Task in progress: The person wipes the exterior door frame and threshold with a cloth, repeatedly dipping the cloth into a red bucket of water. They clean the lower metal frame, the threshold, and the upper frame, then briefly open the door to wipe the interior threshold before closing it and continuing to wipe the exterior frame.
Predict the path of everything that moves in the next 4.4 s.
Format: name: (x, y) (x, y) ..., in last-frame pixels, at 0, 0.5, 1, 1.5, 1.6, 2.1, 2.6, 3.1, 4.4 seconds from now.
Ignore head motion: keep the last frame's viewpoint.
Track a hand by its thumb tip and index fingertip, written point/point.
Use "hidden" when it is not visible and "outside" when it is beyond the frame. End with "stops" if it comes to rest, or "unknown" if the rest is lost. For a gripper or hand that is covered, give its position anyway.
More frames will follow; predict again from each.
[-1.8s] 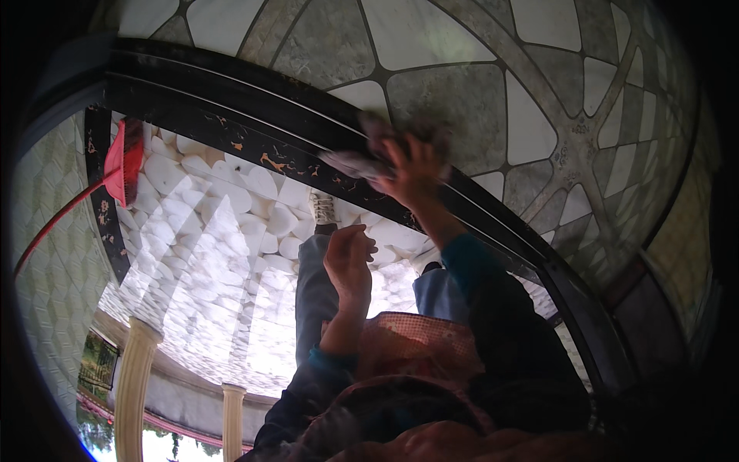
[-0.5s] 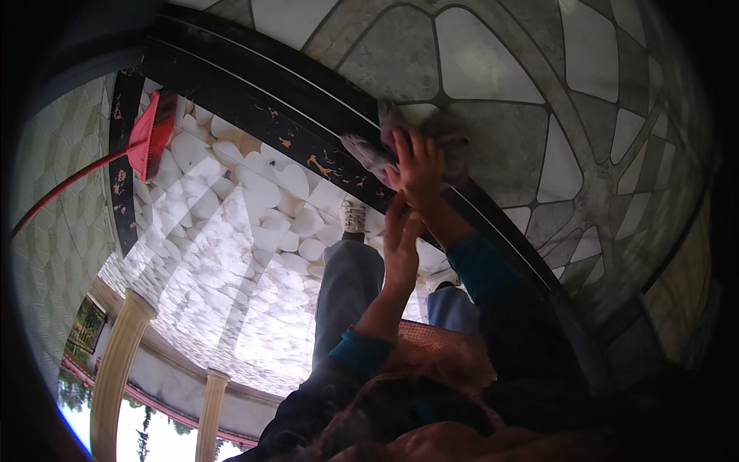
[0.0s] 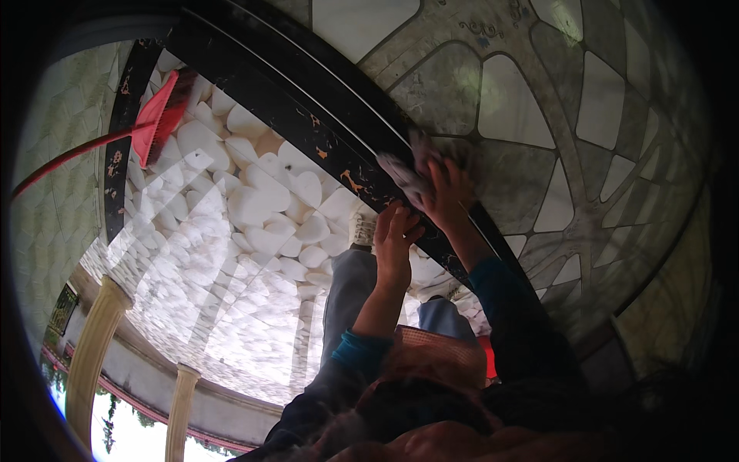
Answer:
purple-gray cleaning cloth: (423, 166) (354, 82) (398, 110) (312, 35) (301, 25) (450, 208) (489, 216) (449, 195) (365, 129)
left hand: (397, 208)/(397, 199) (371, 202)/(373, 194) (375, 207)/(373, 199) (366, 202)/(364, 194) (367, 204)/(364, 195) (388, 222)/(388, 212) (414, 246)/(416, 239) (415, 251)/(416, 243) (352, 187)/(354, 181)
right hand: (423, 185)/(429, 158) (343, 93)/(349, 67) (389, 128)/(397, 104) (300, 31)/(304, 15) (287, 27)/(287, 9) (454, 225)/(446, 209) (525, 242)/(521, 231) (447, 198)/(462, 171) (374, 92)/(359, 72)

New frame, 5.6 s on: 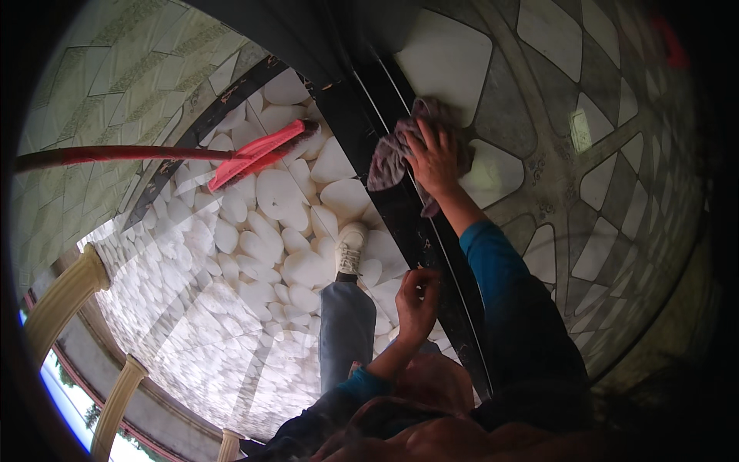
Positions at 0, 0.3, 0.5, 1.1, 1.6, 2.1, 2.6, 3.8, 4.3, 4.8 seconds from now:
purple-gray cleaning cloth: (416, 150) (382, 95) (400, 127) (380, 95) (415, 139) (385, 100) (410, 153) outside (372, 76) (465, 71)
left hand: (434, 280)/(434, 275) (415, 265)/(414, 259) (417, 267)/(417, 262) (412, 264)/(411, 260) (416, 266)/(415, 262) (421, 272)/(422, 268) (418, 265)/(418, 260) (424, 267)/(425, 264) (408, 269)/(409, 266) (422, 268)/(422, 264)
right hand: (410, 157)/(408, 133) (378, 88)/(379, 70) (410, 137)/(408, 119) (385, 90)/(386, 70) (412, 140)/(411, 116) (381, 78)/(394, 59) (405, 147)/(416, 124) (482, 39)/(531, 23) (370, 82)/(354, 71) (476, 55)/(505, 33)

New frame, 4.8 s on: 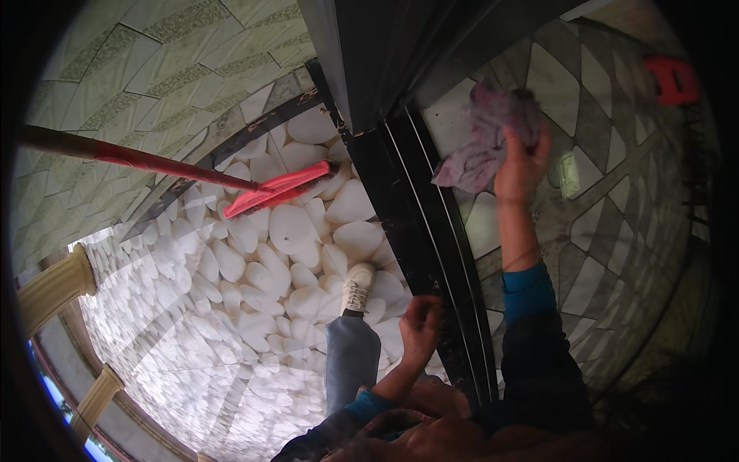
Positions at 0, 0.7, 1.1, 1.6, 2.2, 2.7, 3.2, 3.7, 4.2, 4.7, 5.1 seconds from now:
purple-gray cleaning cloth: (491, 139) (421, 115) (462, 180) (433, 135) (421, 147) (397, 147) (399, 147) (423, 144) (458, 247) (481, 248) (419, 162)
left hand: (436, 305)/(435, 302) (433, 304)/(433, 302) (438, 305)/(438, 302) (437, 303)/(438, 300) (437, 303)/(438, 300) (438, 306)/(439, 304) (439, 308)/(440, 304) (443, 307)/(444, 304) (449, 317)/(451, 314) (451, 321)/(453, 318) (443, 314)/(445, 312)
right hand: (502, 126)/(526, 107) (416, 128)/(422, 109) (471, 158)/(476, 150) (422, 139)/(428, 122) (390, 135)/(393, 128) (373, 139)/(380, 136) (394, 143)/(397, 133) (399, 147)/(409, 120) (436, 270)/(435, 256) (483, 242)/(489, 219) (427, 158)/(438, 144)

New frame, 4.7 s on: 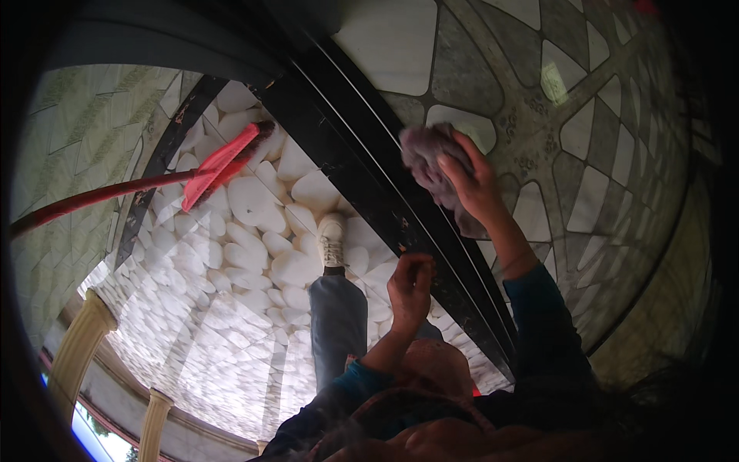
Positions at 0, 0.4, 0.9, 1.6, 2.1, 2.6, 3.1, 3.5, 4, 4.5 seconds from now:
purple-gray cleaning cloth: (439, 171) (346, 91) (351, 77) (384, 143) (475, 299) (337, 131) (398, 204) (466, 315) (446, 240) (476, 296)
left hand: (424, 265)/(427, 259) (411, 258)/(413, 254) (406, 246)/(408, 242) (411, 265)/(410, 261) (433, 287)/(434, 283) (408, 269)/(408, 265) (399, 270)/(400, 265) (426, 290)/(426, 284) (424, 282)/(427, 278) (435, 292)/(439, 288)
right hand: (439, 164)/(442, 135) (354, 84)/(362, 65) (388, 40)/(371, 38) (352, 168)/(346, 136) (464, 307)/(461, 293) (344, 155)/(332, 115) (393, 228)/(392, 198) (465, 326)/(466, 313) (419, 233)/(435, 212) (464, 286)/(479, 277)

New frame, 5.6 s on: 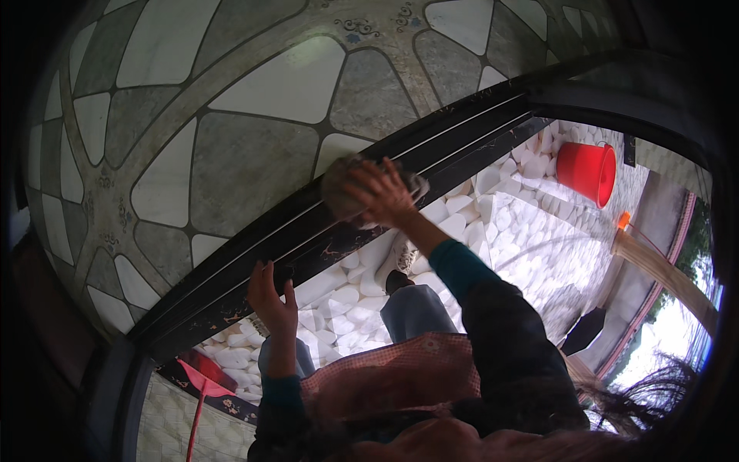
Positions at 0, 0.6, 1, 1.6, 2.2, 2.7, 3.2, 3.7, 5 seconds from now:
purple-gray cleaning cloth: (369, 191) (453, 131) (416, 149) (356, 173) (499, 101) (518, 112) (487, 130) (480, 159) (502, 138)
left hand: (286, 279)/(269, 261) (301, 224)/(288, 204) (297, 227)/(283, 202) (296, 227)/(282, 203) (289, 230)/(276, 209) (284, 233)/(269, 213) (280, 229)/(266, 216) (277, 234)/(263, 214) (277, 228)/(261, 213)
right hand: (359, 216)/(343, 186) (429, 137)/(428, 113) (389, 160)/(390, 139) (325, 200)/(327, 178) (481, 96)/(489, 82) (494, 114)/(508, 98) (481, 146)/(491, 126) (479, 168)/(482, 153) (495, 142)/(502, 133)

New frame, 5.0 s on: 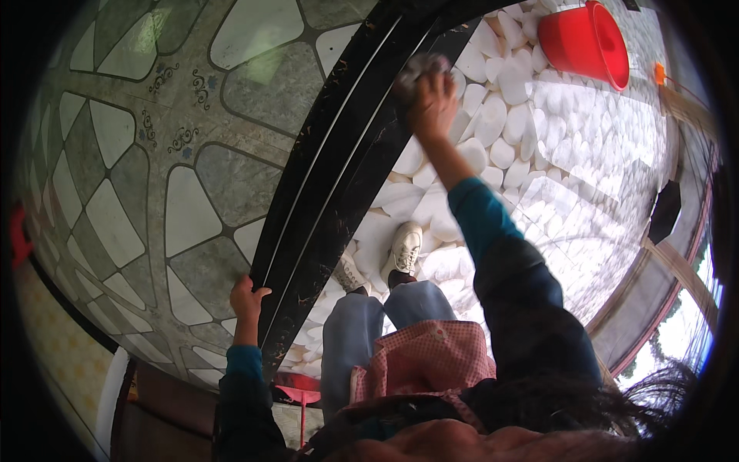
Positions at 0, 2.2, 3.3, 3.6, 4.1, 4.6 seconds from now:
purple-gray cleaning cloth: (423, 83) (674, 340) (671, 381) (657, 371) (680, 362) hidden
right hand: (417, 95)/(418, 79) (680, 327)/(690, 318) (686, 361)/(686, 361) (663, 359)/(673, 351) unknown

